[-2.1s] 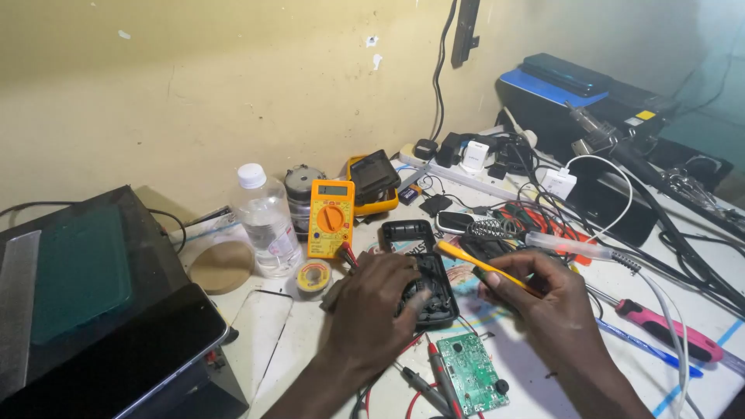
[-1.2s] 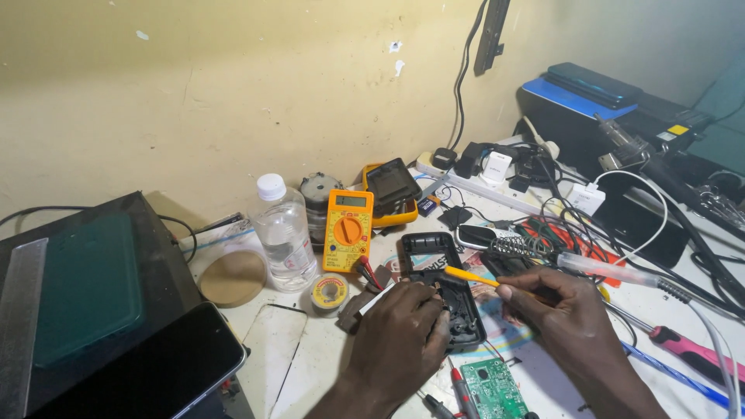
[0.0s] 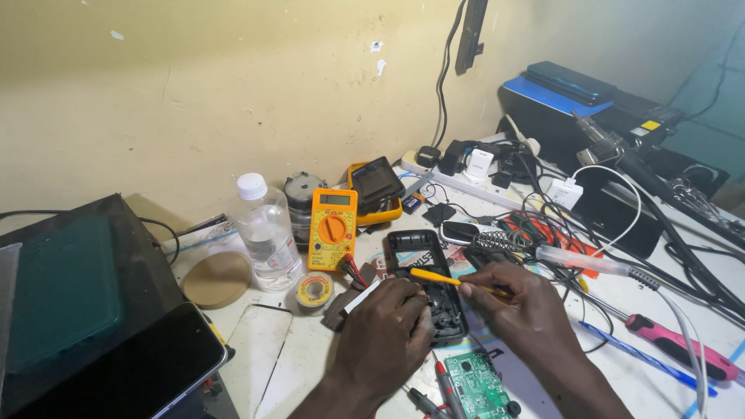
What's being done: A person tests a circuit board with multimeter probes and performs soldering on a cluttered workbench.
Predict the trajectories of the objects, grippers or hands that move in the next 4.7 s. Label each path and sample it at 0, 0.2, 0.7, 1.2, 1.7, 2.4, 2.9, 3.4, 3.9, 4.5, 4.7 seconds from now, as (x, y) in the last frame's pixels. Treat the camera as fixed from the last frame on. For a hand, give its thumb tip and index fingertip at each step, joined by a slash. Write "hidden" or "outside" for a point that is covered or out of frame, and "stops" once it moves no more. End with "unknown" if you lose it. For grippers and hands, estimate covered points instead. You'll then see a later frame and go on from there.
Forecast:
yellow-handled brush: (454, 282) (477, 290) (468, 303) (478, 302) (478, 307) (467, 314) (460, 292) (526, 298) (570, 308) (600, 316) (600, 315)
black plastic casing: (428, 286) (430, 288) (428, 287) (430, 287) (429, 284) (428, 286) (430, 286) (433, 287) (429, 275) (441, 265) (447, 225)
left hand: (426, 311)/(428, 300) (421, 313)/(426, 300) (415, 310)/(423, 293) (411, 322)/(420, 297) (418, 314)/(420, 291) (417, 317)/(421, 295) (423, 315)/(424, 299) (424, 315)/(428, 294) (416, 338)/(433, 332) (438, 317)/(446, 310) (433, 291)/(455, 273)
right hand: (462, 288)/(463, 299) (484, 291)/(485, 291) (476, 303)/(477, 303) (485, 303)/(485, 297) (467, 303)/(466, 307) (462, 306)/(465, 309) (456, 288)/(459, 298) (538, 314)/(536, 301) (574, 333)/(574, 324) stops

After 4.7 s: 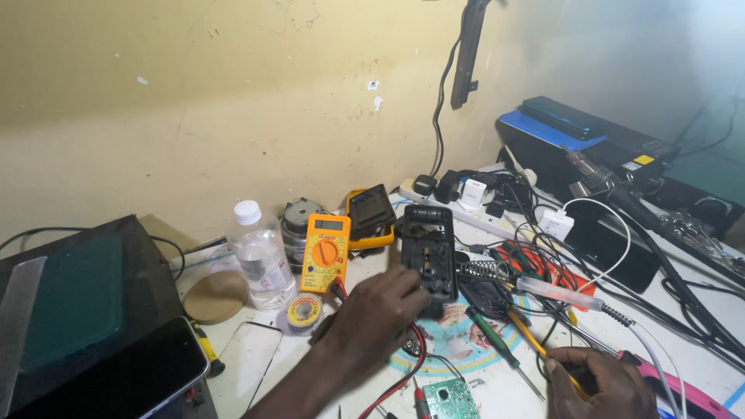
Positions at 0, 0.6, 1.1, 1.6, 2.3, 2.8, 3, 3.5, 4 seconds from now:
yellow-handled brush: (539, 349) (495, 355) (476, 403) stops
green circuit board: (451, 400) (451, 400) (447, 417) (453, 358) (411, 333) (405, 340) stops
red multimeter probe: (420, 402) (420, 402) (420, 402) (420, 402) (420, 402) (420, 402) (420, 402) outside (561, 328)
black multimeter probe: outside outside outside outside outside outside outside outside (538, 335)
left hand: (410, 318)/(430, 302) (393, 314)/(402, 299) (373, 360)/(388, 344) (351, 356)/(377, 357) (370, 336)/(380, 330) (361, 318)/(370, 307) (362, 308)/(378, 288) (368, 312)/(380, 301) (354, 359)/(380, 351)
right hand: (554, 365)/(551, 356) (515, 372)/(514, 365) (437, 361)/(443, 370) (460, 312)/(459, 307) (437, 326)/(432, 308) (433, 327)/(418, 300) (431, 332)/(419, 313) outside (552, 356)/(557, 331)

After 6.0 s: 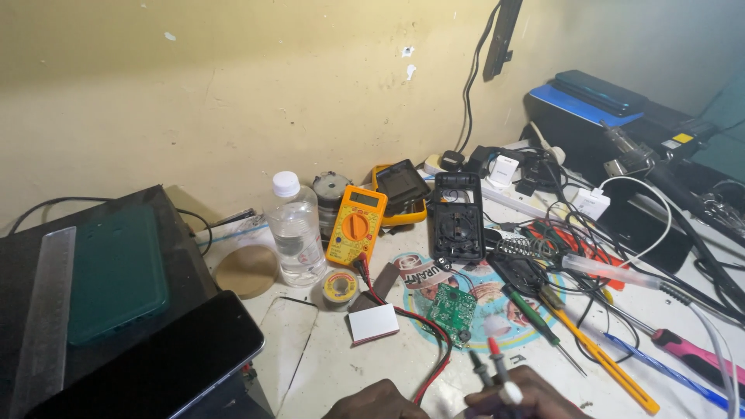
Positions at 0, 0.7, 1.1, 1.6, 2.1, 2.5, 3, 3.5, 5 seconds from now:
red multimeter probe: (499, 363) (504, 336) (530, 328) (535, 344) (544, 342) (539, 350) (489, 361) (490, 376) (400, 280)
black multimeter probe: (482, 372) (486, 339) (517, 331) (519, 349) (529, 348) (527, 361) (475, 363) (480, 358) (540, 342)
small white rectangular card: (374, 322) (374, 322) (382, 320) (421, 291) (462, 217) (460, 232) stops
small white-capped screwdriver: hidden (361, 349) hidden hidden hidden hidden (344, 364) stops
left hand: outside (361, 402)/(357, 310) (378, 365)/(373, 342) (419, 299)/(419, 296) (471, 217)/(467, 229) (477, 264)/(479, 239) (454, 373)/(475, 355) (451, 358)/(477, 321) (411, 277)/(422, 279)
right hand: outside/(470, 409) (499, 375)/(474, 350) (519, 362)/(506, 346) (512, 381)/(502, 368) (519, 377)/(508, 364) (524, 373)/(511, 360) (484, 366)/(474, 360) (493, 371)/(489, 336) (515, 323)/(498, 317)

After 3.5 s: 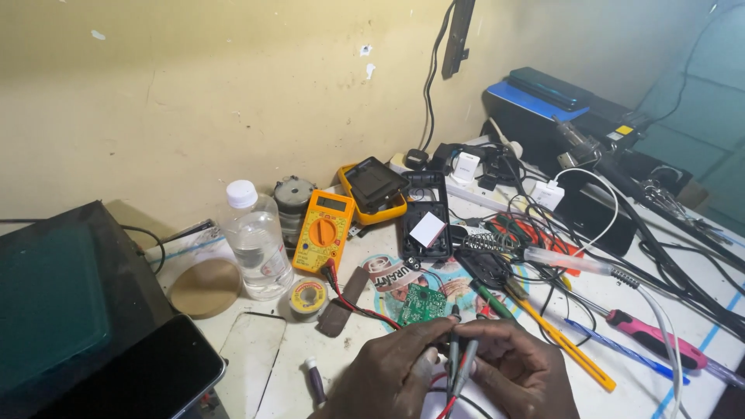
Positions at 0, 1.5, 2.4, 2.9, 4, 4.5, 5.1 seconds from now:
green circuit board: (421, 308) (421, 308) (404, 276) (415, 282) (428, 277) stops
red multimeter probe: (463, 370) (370, 282) (354, 280) (359, 305) (356, 310) (357, 297) (357, 300)
black multimeter probe: (453, 355) (509, 333) (472, 260) (479, 262) (488, 258) stops
left hand: (425, 357)/(448, 317) (380, 278)/(392, 279) (371, 276)/(384, 264) (376, 298)/(389, 286) (379, 302)/(389, 281) (375, 293)/(384, 273) (378, 296)/(387, 276)
right hand: (466, 365)/(460, 330) (484, 315)/(468, 311) (429, 271)/(440, 242) (441, 271)/(458, 250) (452, 264)/(463, 241) (452, 261)/(467, 239) (455, 261)/(469, 238)

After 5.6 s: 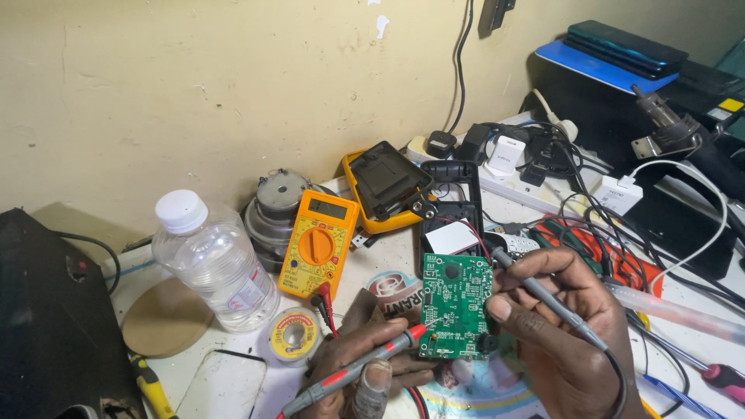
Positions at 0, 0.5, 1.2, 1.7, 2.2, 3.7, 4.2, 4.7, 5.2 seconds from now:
green circuit board: (455, 307) (455, 310) (453, 314) (446, 311) (433, 355) (428, 354) (411, 343) (416, 369) (431, 381)
red multimeter probe: (355, 370) (358, 374) (362, 375) (354, 364) (340, 348) (345, 343) (319, 337) (315, 369) (326, 376)
black multimeter probe: (551, 301) (548, 300) (548, 302) (533, 300) (516, 363) (486, 343) (476, 321) (474, 363) (490, 339)
left hand: (384, 368)/(409, 328) (384, 378)/(404, 331) (402, 333)/(386, 287) (384, 353)/(398, 320) (379, 333)/(382, 318) (379, 332)/(389, 327) (337, 322)/(355, 318) (389, 358)/(348, 371) (400, 380)/(352, 372)
right hand: (497, 306)/(515, 273) (496, 306)/(514, 274) (495, 307)/(513, 275) (477, 306)/(495, 278) (456, 324)/(461, 342) (474, 345)/(448, 324) (435, 338)/(439, 309) (421, 376)/(438, 355) (432, 356)/(453, 319)

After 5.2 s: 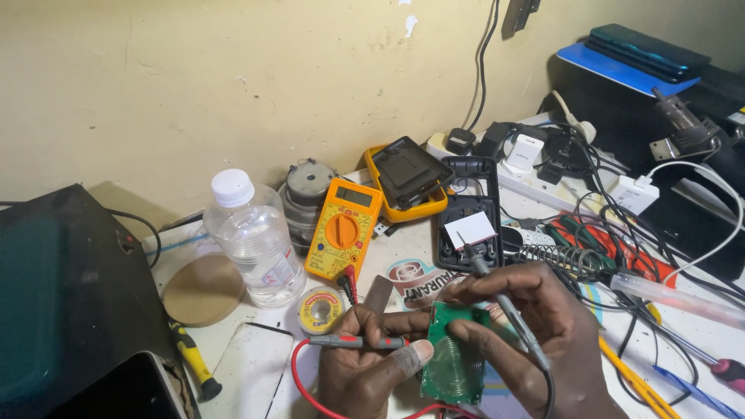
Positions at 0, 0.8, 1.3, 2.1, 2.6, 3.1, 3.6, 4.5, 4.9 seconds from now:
green circuit board: (454, 353) (443, 370) (438, 367) (419, 349) (471, 287) (467, 297) (422, 295) (470, 357) (470, 357)
red multimeter probe: (359, 342) (356, 354) (358, 365) (356, 390) (390, 320) (416, 354) (439, 385) stops
black multimeter probe: (512, 314) (510, 324) (511, 330) (508, 345) (566, 341) (574, 337) (523, 344) (518, 415) (518, 415)
soldering iron: (675, 301) (675, 301) (675, 301) (675, 301) (675, 301) (675, 301) (675, 301) outside (612, 355)
left hand: (424, 352)/(379, 344) (431, 354)/(383, 352) (424, 355)/(406, 339) (434, 349)/(431, 314) (394, 352)/(386, 250) (404, 365)/(471, 313) (393, 293)/(389, 280) (365, 365)/(402, 319) (353, 377)/(419, 303)
right hand: (457, 328)/(477, 295) (459, 327)/(453, 309) (464, 320)/(448, 315) (467, 319)/(461, 316) (514, 304)/(529, 296) (522, 326)/(528, 321) (496, 322)/(480, 321) outside (548, 348)/(566, 347)

